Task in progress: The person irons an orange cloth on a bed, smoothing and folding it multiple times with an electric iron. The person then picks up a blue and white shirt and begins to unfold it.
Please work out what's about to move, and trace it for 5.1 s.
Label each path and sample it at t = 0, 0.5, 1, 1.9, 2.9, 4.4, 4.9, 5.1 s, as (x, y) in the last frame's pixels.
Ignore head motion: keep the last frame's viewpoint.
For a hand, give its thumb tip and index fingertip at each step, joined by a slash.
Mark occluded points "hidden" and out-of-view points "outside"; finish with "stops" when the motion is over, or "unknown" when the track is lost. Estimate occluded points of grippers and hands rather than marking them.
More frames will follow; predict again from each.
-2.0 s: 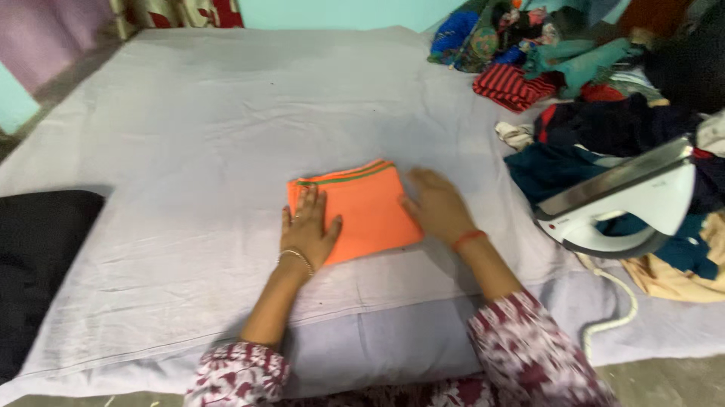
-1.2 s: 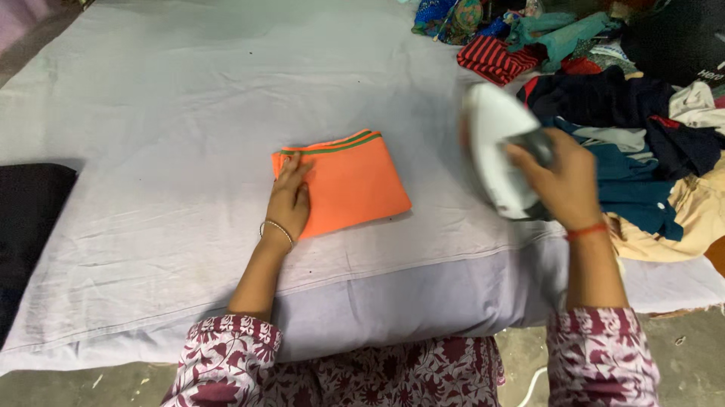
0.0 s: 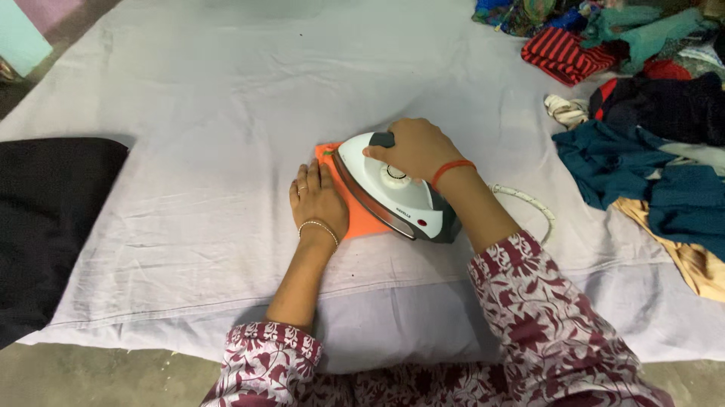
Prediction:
orange cloth with green stripes: (360, 215) (360, 215) (382, 199) (395, 143) (389, 200) stops
white and gray electric iron: (393, 187) (414, 187) (486, 216) (533, 207) (403, 197) (426, 185) (532, 148) (576, 125)
left hand: (334, 193)/(321, 164) (332, 195)/(321, 167) (333, 172)/(312, 155) (356, 92)/(328, 55) (404, 274)/(405, 251) (371, 241)/(371, 236) (371, 250)/(373, 240) (370, 249)/(372, 241)
right hand: (365, 153)/(395, 154) (389, 151)/(411, 146) (474, 168)/(495, 192) (542, 161)/(545, 191) (369, 168)/(385, 157) (396, 148)/(432, 156) (535, 112)/(544, 133) (592, 110)/(585, 128)

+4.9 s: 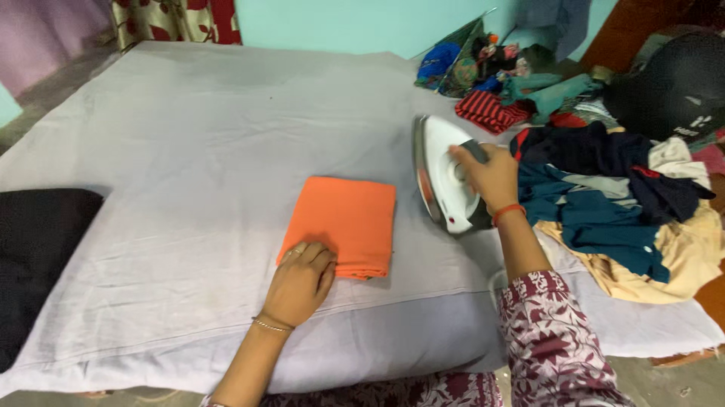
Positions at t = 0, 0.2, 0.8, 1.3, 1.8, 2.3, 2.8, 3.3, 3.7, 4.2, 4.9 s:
orange cloth with green stripes: (342, 225) (342, 225) (342, 225) (342, 225) (345, 231) (220, 173) outside outside outside (43, 238) (43, 238)
white and gray electric iron: (451, 176) (481, 159) (502, 187) stops
left hand: (330, 267)/(332, 259) (329, 266)/(330, 259) (330, 262)/(331, 257) (303, 231)/(283, 206) (321, 220)/(312, 220) (197, 163)/(195, 146) (16, 245)/(9, 233) (22, 249)/(27, 236) (22, 293)/(10, 280) (355, 249)/(348, 222) (380, 247)/(373, 222)
right hand: (453, 150)/(464, 166) (495, 148)/(494, 162) (500, 205)/(500, 207) (501, 211)/(558, 188) (402, 219)/(408, 200) (390, 232)/(394, 212) (378, 242)/(381, 222) (382, 242)/(385, 221) (381, 242)/(382, 225) (391, 245)/(389, 228) (565, 203)/(584, 186)

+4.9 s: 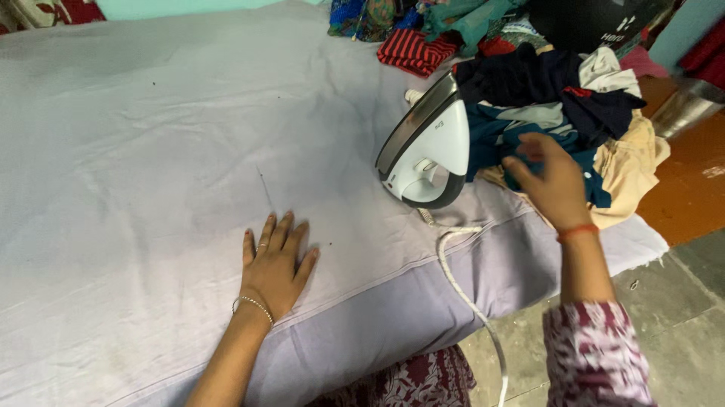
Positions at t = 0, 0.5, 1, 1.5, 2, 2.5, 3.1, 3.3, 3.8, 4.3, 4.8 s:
teal blue and white shirt: (515, 141) (536, 160) (631, 76) (369, 202) (247, 257) (215, 255) (198, 312) (139, 337) (80, 326) (172, 302) (158, 325)
left hand: (314, 253)/(302, 223) (314, 256)/(303, 228) (318, 257)/(307, 228) (292, 253)/(289, 220) (172, 269)/(171, 248) (53, 249)/(29, 243) (62, 298)/(43, 265) outside outside outside outside
right hand: (507, 162)/(524, 138) (515, 150)/(520, 133) outside outside (271, 210)/(271, 179) (272, 259)/(274, 269) (287, 233)/(269, 205) (258, 254)/(229, 208) (212, 143)/(198, 124) (295, 114)/(290, 115) (323, 224)/(322, 217)

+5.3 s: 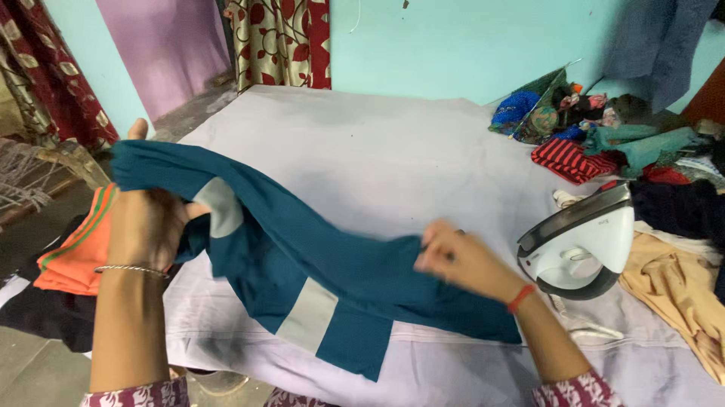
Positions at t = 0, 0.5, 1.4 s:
teal blue and white shirt: (306, 266) (276, 217) (355, 245)
left hand: (136, 144)/(160, 125) (21, 139)/(16, 106) (246, 256)/(213, 238)
right hand: (421, 272)/(429, 262) (537, 234)/(527, 214) (452, 297)/(451, 283)

